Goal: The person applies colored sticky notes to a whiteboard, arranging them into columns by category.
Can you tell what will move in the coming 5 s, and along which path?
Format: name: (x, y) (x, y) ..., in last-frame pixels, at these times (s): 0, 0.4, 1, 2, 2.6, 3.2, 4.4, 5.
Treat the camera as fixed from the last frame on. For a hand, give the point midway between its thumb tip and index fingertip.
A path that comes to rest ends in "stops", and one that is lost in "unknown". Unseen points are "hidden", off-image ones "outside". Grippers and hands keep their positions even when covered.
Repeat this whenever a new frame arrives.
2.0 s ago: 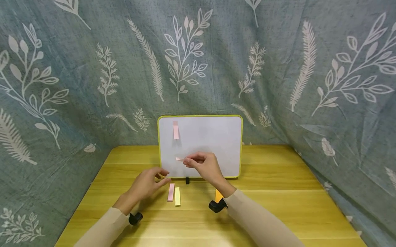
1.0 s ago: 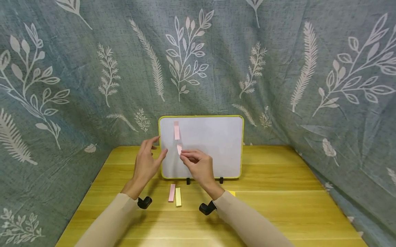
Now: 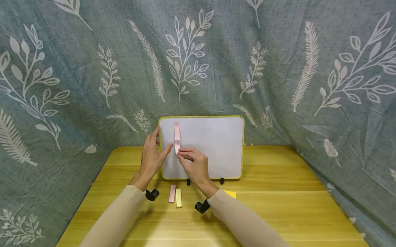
left hand: (172, 135) (172, 134) (174, 133) (175, 131) (174, 129) (174, 133) (171, 148) (174, 164)
right hand: (183, 153) (183, 153) (182, 154) (182, 155) (181, 156) (181, 157) (183, 168) (181, 175)

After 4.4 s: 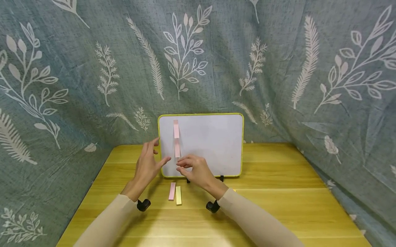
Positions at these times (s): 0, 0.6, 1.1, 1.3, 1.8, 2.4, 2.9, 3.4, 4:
left hand: (170, 146) (173, 162) (175, 178) (176, 184) (178, 188) (178, 189) (178, 189) (178, 188) (177, 185)
right hand: (183, 165) (180, 172) (179, 180) (178, 184) (178, 188) stops

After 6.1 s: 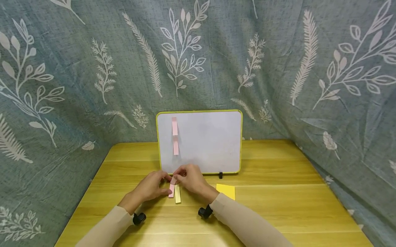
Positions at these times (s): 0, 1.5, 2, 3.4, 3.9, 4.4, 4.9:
pink sticky note strip: (174, 180) (175, 174) (177, 169) (179, 164) (176, 162) stops
left hand: (177, 184) (178, 183) (178, 184) (175, 171) (167, 153) (169, 148) (170, 147)
right hand: (180, 175) (183, 166) (185, 163) (187, 166) (184, 166) stops

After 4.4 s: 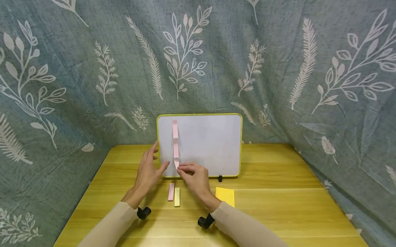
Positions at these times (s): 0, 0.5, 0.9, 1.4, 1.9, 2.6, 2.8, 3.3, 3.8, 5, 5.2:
right hand: (183, 168) (182, 168) (182, 168) (182, 168) (181, 167) (181, 170) (181, 170) (180, 171) (180, 171) (185, 174) (188, 177)

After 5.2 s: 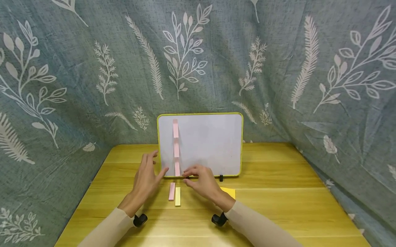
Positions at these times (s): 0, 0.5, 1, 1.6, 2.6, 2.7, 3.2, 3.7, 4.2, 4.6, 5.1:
pale yellow sticky note strip: hidden hidden hidden hidden hidden hidden (181, 196) (182, 194) (182, 192) (184, 188) (185, 184)
left hand: (169, 158) (179, 180) (182, 196) (183, 196) (186, 194) stops
right hand: (188, 176) (191, 182) (189, 189) (187, 191) (187, 198) (187, 198) (188, 197) (189, 194) (189, 188) (192, 182) (195, 176)

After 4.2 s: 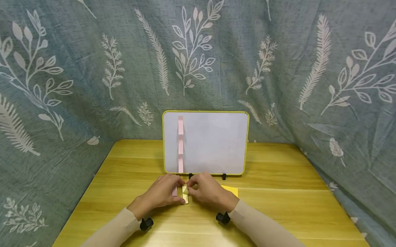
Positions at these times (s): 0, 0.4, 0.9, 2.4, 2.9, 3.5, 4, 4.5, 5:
pale yellow sticky note strip: (186, 189) (187, 186) (189, 181) (193, 171) (196, 165) (200, 158) (204, 148) (205, 142) (205, 134)
left hand: (190, 190) (189, 191) (190, 191) (191, 192) (191, 192) (191, 190) (193, 183) (194, 164) (193, 140)
right hand: (192, 186) (196, 179) (198, 174) (203, 167) (206, 164) (211, 157) (215, 152) (214, 148) (211, 140)

